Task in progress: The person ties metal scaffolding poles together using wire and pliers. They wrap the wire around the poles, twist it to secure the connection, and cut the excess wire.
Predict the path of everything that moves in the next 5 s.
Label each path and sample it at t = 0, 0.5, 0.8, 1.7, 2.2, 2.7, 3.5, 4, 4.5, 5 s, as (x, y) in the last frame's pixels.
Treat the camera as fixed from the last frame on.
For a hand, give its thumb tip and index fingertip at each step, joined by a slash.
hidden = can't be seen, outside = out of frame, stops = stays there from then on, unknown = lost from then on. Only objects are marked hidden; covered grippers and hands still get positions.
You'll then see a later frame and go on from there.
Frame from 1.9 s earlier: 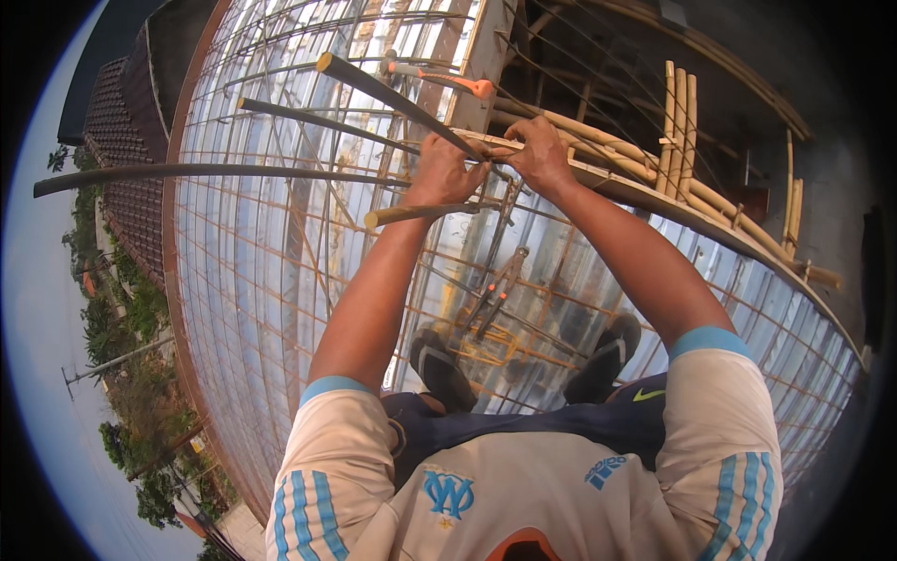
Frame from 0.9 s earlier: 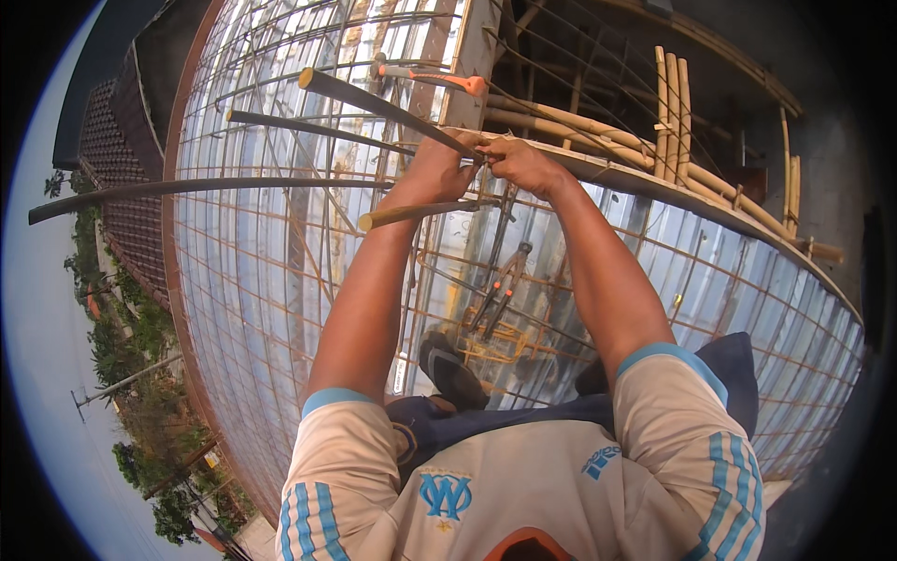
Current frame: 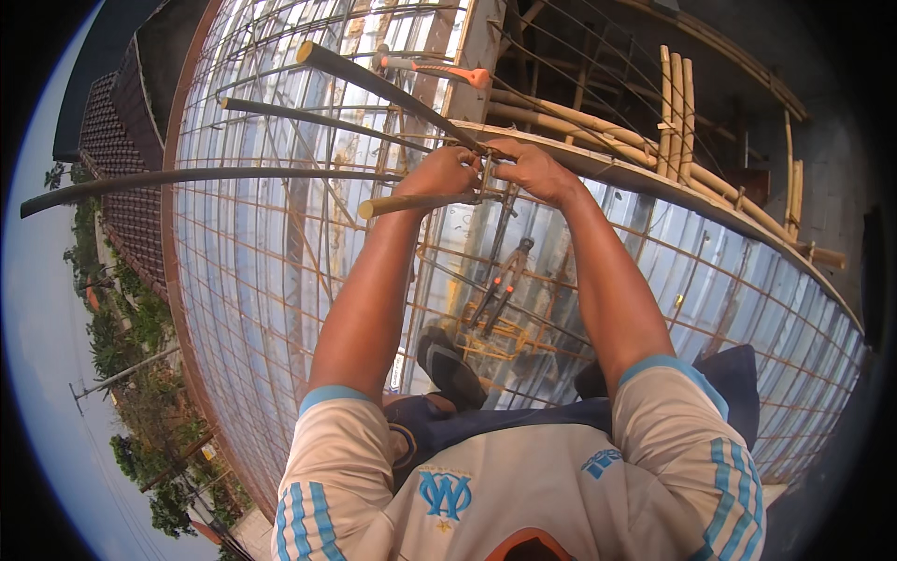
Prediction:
short piece of tie wire: (485, 163) (483, 165) (488, 163) (491, 152) (489, 154) (487, 152) (485, 143) (498, 152) hidden hidden
left hand: (476, 176)/(475, 180) (478, 186)/(476, 180) (495, 172)/(487, 170) (484, 152)/(483, 142) (481, 150)/(484, 141) (478, 146)/(482, 140) (478, 147)/(480, 141) (486, 146)/(489, 138) (493, 144)/(492, 136) (492, 151)/(495, 131)
right hand: (494, 172)/(478, 154) (495, 175)/(491, 149) (499, 169)/(493, 161) (507, 152)/(514, 161) (514, 148)/(515, 120) (492, 164)/(490, 156) (496, 139)/(504, 149) (514, 155)/(509, 134) (507, 135)/(511, 152) (500, 280)/(514, 291)

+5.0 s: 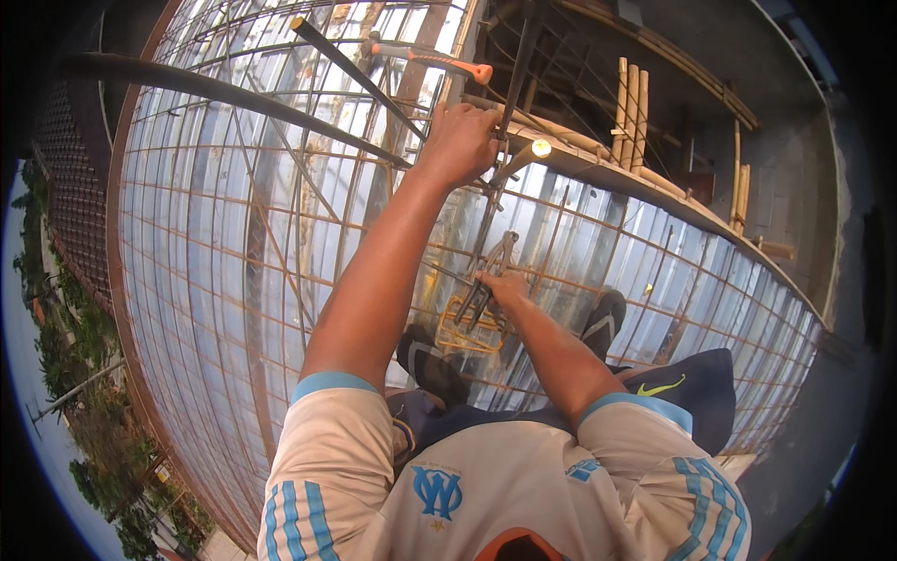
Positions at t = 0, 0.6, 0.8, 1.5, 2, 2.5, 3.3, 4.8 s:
long metal pincer pliers: (489, 272) (494, 256) (496, 260) (524, 224) (570, 174) (557, 156) (555, 146) (577, 141)
left hand: (493, 144)/(495, 125) (496, 147)/(495, 134) (487, 144)/(494, 131) (485, 140)/(497, 136) (498, 140)/(495, 134) (484, 140)/(481, 132) (481, 140)/(478, 132) (490, 123)/(473, 137)
right hand: (477, 275)/(489, 285) (481, 261)/(486, 261) (487, 258)/(494, 250) (518, 221)/(507, 203) (604, 207)/(562, 165) (594, 183)/(550, 141) (571, 164)/(567, 153) (570, 142)/(563, 124)

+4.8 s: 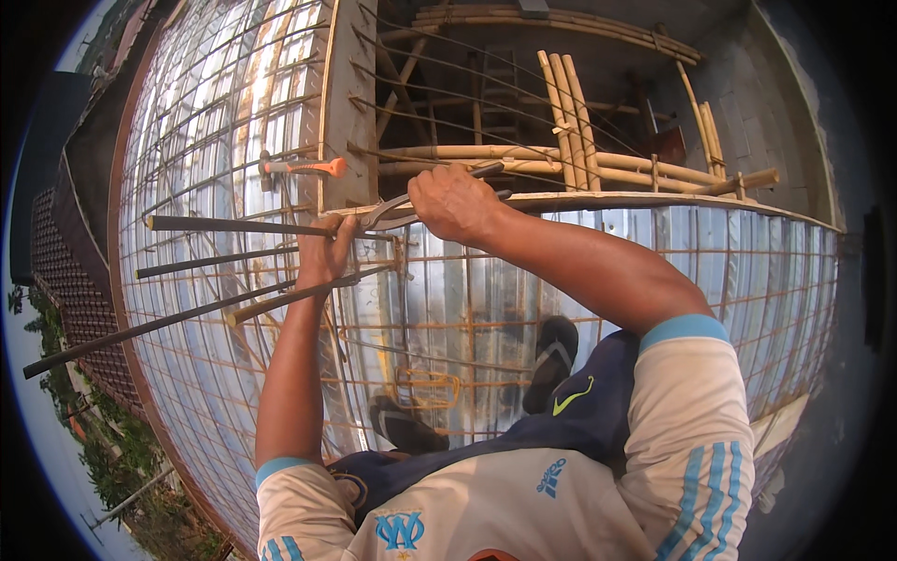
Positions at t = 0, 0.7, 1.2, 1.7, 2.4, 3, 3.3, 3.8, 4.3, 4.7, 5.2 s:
long metal pincer pliers: (421, 205) (424, 239) (422, 242) (427, 220) (451, 211) (468, 222) (468, 212) (466, 209) (471, 203) (470, 196) (479, 215)
left hand: (349, 217)/(346, 232) (344, 223)/(350, 228) (348, 221)/(346, 223) (407, 296)/(408, 249) (428, 215)/(430, 207) (438, 230)/(446, 220) (442, 225)/(444, 202) (436, 195)/(436, 182) (447, 212)/(445, 197) (445, 216)/(447, 193) (452, 227)/(455, 203)
right hand: (426, 202)/(417, 185) (417, 254)/(440, 256) (417, 257)/(440, 262) (435, 240)/(447, 239) (473, 213)/(471, 207) (487, 236)/(482, 219) (483, 229)/(483, 223) (465, 205)/(464, 183) (486, 227)/(485, 223) (489, 208)/(468, 184) (484, 247)/(479, 217)

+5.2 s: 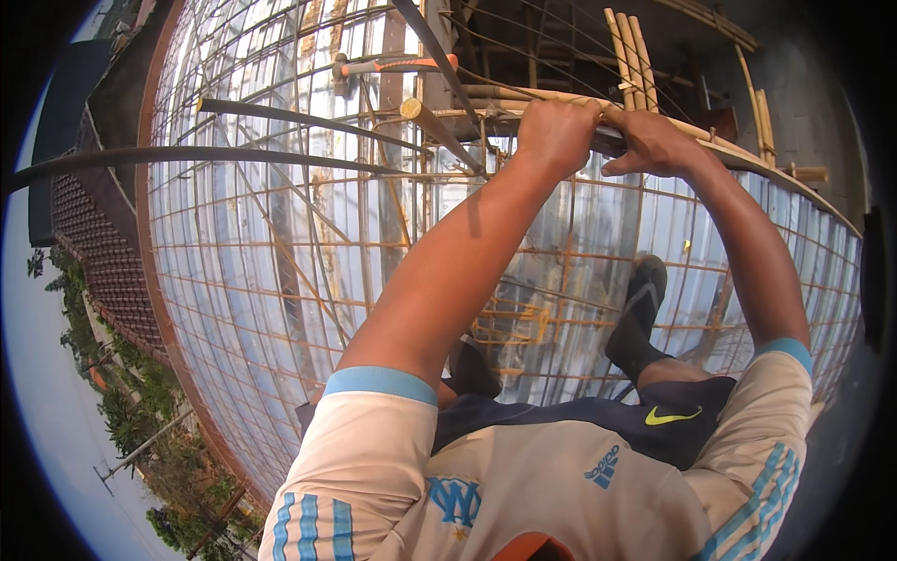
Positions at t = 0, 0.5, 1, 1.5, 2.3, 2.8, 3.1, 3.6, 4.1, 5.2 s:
long metal pincer pliers: (598, 136) (593, 150) (589, 163) (635, 218) (593, 240) (597, 240) stops
left hand: (579, 140)/(584, 116) (585, 151)/(588, 126) (577, 174)/(581, 142) (504, 234)/(503, 223) (394, 281)/(391, 277) (431, 301)/(426, 299) (418, 293)/(415, 292) (354, 250)/(351, 250) (371, 255)/(367, 252) (352, 345)/(388, 264)
right hand: (615, 164)/(606, 135) (612, 178)/(605, 170) (633, 195)/(632, 192) (663, 242)/(639, 208) (560, 258)/(560, 245) (568, 257)/(562, 242) (688, 272)/(691, 258) (597, 414)/(582, 422) (632, 392)/(626, 402) unknown

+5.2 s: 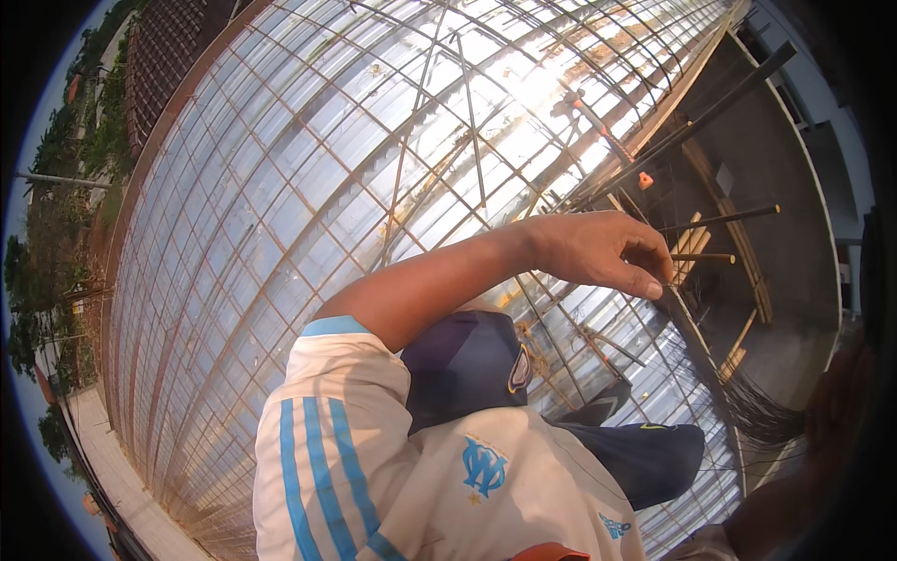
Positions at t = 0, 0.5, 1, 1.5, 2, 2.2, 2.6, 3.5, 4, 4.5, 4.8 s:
bundle of tie wires: (718, 379) (421, 57) (349, 155) (359, 215) (351, 223) (349, 227) (339, 232) (349, 224) (340, 218) (295, 180) (306, 218)
left hand: (651, 301)/(659, 277) (485, 123)/(483, 118) (377, 210)/(369, 214) (376, 278)/(362, 278) (354, 292)/(346, 290) (351, 297)/(343, 295) (346, 305)/(340, 303) (338, 312)/(334, 304) (314, 327)/(316, 316) (296, 304)/(299, 300) (299, 309)/(297, 308)
right hand: (844, 339)/(826, 314) outside/(432, 17) (428, 117)/(430, 91) (442, 158)/(433, 151) (448, 153)/(453, 159) (447, 167)/(456, 174) (436, 166)/(440, 171) (475, 151)/(471, 135) (442, 144)/(446, 138) (408, 133)/(417, 128) (433, 89)/(441, 89)

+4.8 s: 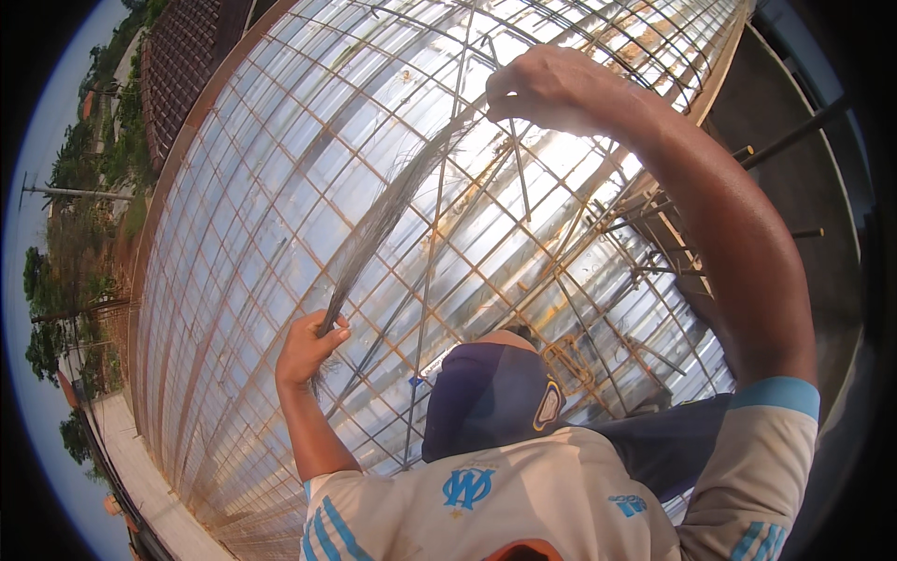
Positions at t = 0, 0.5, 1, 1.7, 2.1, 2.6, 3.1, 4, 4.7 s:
bundle of tie wires: (364, 245) (337, 260) (251, 331) (528, 272) stops
long thin tie wire strands: (455, 123) (380, 125) (416, 171) (473, 249) (469, 210) (530, 144) (533, 247) (546, 231) (587, 239)
left hand: (346, 331)/(343, 329) (307, 338)/(302, 347) (272, 345)/(279, 358) (427, 200)/(438, 197) (387, 86)/(399, 80) (526, 105)/(527, 114) (481, 278)/(479, 285) (539, 238)/(526, 248) (582, 245)/(570, 256)
right hand: (498, 102)/(504, 101) outside unknown

